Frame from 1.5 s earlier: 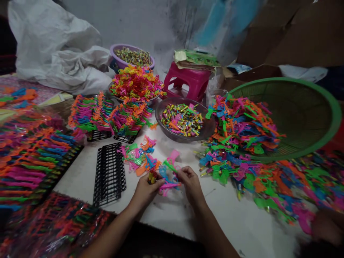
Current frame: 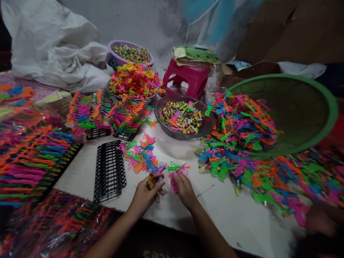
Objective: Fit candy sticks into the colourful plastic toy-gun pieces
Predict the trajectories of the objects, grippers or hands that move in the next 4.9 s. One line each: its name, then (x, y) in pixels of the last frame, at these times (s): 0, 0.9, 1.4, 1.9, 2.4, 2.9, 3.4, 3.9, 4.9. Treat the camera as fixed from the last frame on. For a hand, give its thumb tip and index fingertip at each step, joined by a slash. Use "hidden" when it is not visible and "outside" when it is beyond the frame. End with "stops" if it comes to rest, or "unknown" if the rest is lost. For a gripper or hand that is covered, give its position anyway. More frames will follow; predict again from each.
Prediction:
few candy sticks: (152, 181) (160, 191) (138, 171) (151, 173) (155, 177) (166, 181) (143, 168) (158, 168) (162, 175)
blue and pink toy gun: (157, 170) (157, 170) (157, 170) (164, 183) (171, 168) (180, 165) hidden hidden hidden
pink and orange toy gun: hidden hidden hidden hidden hidden hidden (150, 161) (169, 171) (174, 169)
left hand: (164, 181)/(163, 175) (168, 191)/(169, 183) (148, 172)/(146, 173) (162, 183)/(159, 182) (162, 178)/(162, 179) (164, 182)/(167, 179) (147, 170)/(147, 164) (162, 170)/(163, 167) (166, 178)/(166, 175)
right hand: (173, 173)/(174, 184) (172, 180)/(170, 191) (190, 164)/(191, 158) (168, 193)/(166, 171) (169, 169)/(167, 174) (185, 165)/(183, 171) (152, 167)/(152, 159) (168, 177)/(164, 182) (173, 168)/(174, 177)

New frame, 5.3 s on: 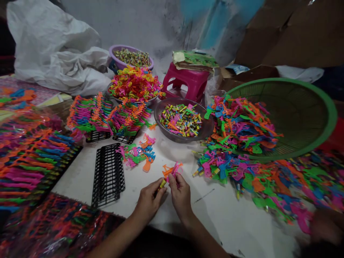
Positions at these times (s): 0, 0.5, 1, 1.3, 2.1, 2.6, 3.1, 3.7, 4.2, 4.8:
handful of candy sticks: hidden hidden hidden hidden hidden hidden hidden (199, 128) (180, 197) (175, 178)
pink and orange toy gun: (173, 172) (220, 178) (213, 191) (203, 181) hidden hidden hidden hidden hidden hidden
orange and blue toy gun: (148, 161) (148, 161) (148, 161) (148, 161) (149, 158) (174, 168) (181, 167) stops
green and pink toy gun: hidden hidden hidden hidden hidden (135, 146) (135, 146) (124, 149) (148, 160) (148, 160)
left hand: (165, 187)/(168, 179) (153, 173)/(153, 162) (165, 190)/(167, 185) (188, 205)/(187, 191) (149, 160)/(145, 152) (169, 165)/(167, 153) (155, 169)/(157, 156) (131, 163)/(135, 155) (129, 164)/(137, 155) (165, 195)/(165, 178)
right hand: (171, 175)/(171, 183) (222, 176)/(224, 184) (220, 191)/(219, 195) (204, 189)/(206, 198) (217, 180)/(226, 178) (220, 181)/(217, 172) (181, 126)/(181, 120) (194, 122)/(197, 121) (176, 183)/(179, 182) (176, 176)/(177, 173)

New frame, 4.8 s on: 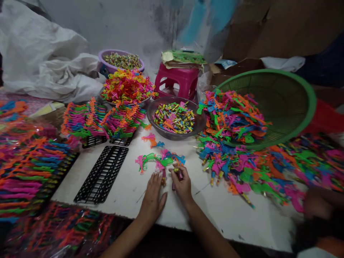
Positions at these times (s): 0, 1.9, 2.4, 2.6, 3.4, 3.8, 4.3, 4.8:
handful of candy sticks: (173, 174) (179, 182) (161, 191) (159, 190) (160, 186) (155, 182) stops
orange and blue toy gun: (179, 160) (179, 160) (179, 160) (179, 160) (180, 161) (195, 159) (183, 178) (174, 174)
left hand: (164, 192)/(163, 175) (164, 173)/(163, 167) (167, 202)/(171, 193) (163, 189)/(169, 188) (167, 193)/(167, 190) (162, 186)/(161, 184) (163, 185)/(160, 179) (164, 186)/(160, 178)
right hand: (173, 172)/(174, 169) (181, 189)/(178, 181) (174, 191)/(163, 185) (180, 198)/(169, 202) (172, 173)/(169, 166) (189, 160)/(189, 162) (183, 178)/(188, 175) (175, 171)/(174, 173)

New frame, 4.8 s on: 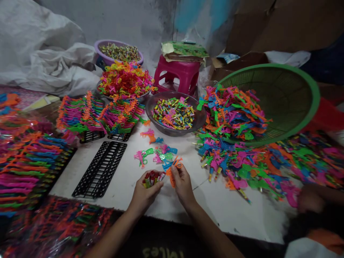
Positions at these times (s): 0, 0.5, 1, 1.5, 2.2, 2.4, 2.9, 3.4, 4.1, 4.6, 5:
handful of candy sticks: (152, 178) (151, 176) (145, 174) (153, 180) (144, 173) (146, 172) (147, 175) (149, 175) (150, 177) (138, 166) (146, 172)
orange and blue toy gun: (173, 169) (206, 165) hidden hidden hidden hidden hidden hidden hidden hidden hidden
green and pink toy gun: (164, 157) (164, 157) (165, 158) (166, 165) hidden hidden hidden hidden hidden hidden hidden
blue and pink toy gun: (168, 149) (168, 149) (168, 149) (168, 149) (168, 144) (170, 149) (162, 163) (161, 164) (154, 163) hidden hidden
green and pink toy gun: (144, 155) (144, 155) (144, 155) (144, 155) (144, 155) (144, 155) (144, 155) (144, 155) (144, 155) (143, 155) (158, 166)
left hand: (162, 182)/(158, 174) (160, 177)/(157, 171) (154, 173)/(152, 170) (162, 180)/(162, 179) (154, 172)/(151, 168) (154, 171)/(151, 169) (157, 172)/(156, 169) (157, 173)/(157, 170) (156, 177)/(158, 171) (144, 165)/(141, 165) (149, 174)/(149, 175)
right hand: (173, 167)/(172, 169) (207, 155)/(212, 155) (163, 162)/(167, 170) (162, 170)/(166, 178) (173, 150)/(172, 147) (175, 155)/(173, 151) (164, 169)/(164, 170) stops

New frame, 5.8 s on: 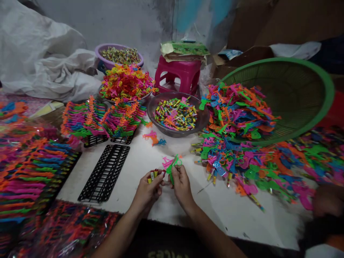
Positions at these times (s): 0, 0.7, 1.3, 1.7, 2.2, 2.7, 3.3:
handful of candy sticks: (154, 176) (144, 173) (145, 175) (145, 170) (152, 176) (152, 180) (152, 176)
orange and pink toy gun: (151, 138) (151, 138) (159, 162) (163, 154) (169, 163) (166, 167) hidden
left hand: (163, 174)/(164, 172) (151, 170)/(150, 167) (152, 171)/(151, 167) (151, 167)/(152, 163) (161, 174)/(160, 169) (158, 178)/(158, 174) (163, 173)/(161, 171)
right hand: (173, 168)/(172, 172) (182, 148)/(181, 143) (164, 164)/(161, 159) (168, 161)/(168, 161) (168, 171)/(172, 181) (165, 176)/(167, 186) (201, 162)/(202, 156)

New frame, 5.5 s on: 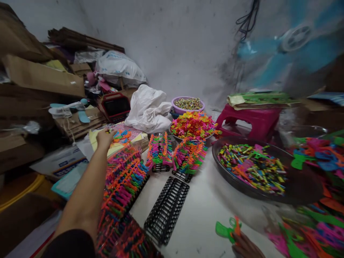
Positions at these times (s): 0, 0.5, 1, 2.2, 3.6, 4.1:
handful of candy sticks: (108, 131) (201, 246) outside outside hidden (218, 240)
green and orange toy gun: hidden (231, 243) outside outside hidden hidden
left hand: (119, 128)/(116, 131) (219, 248)/(217, 241) outside outside unknown

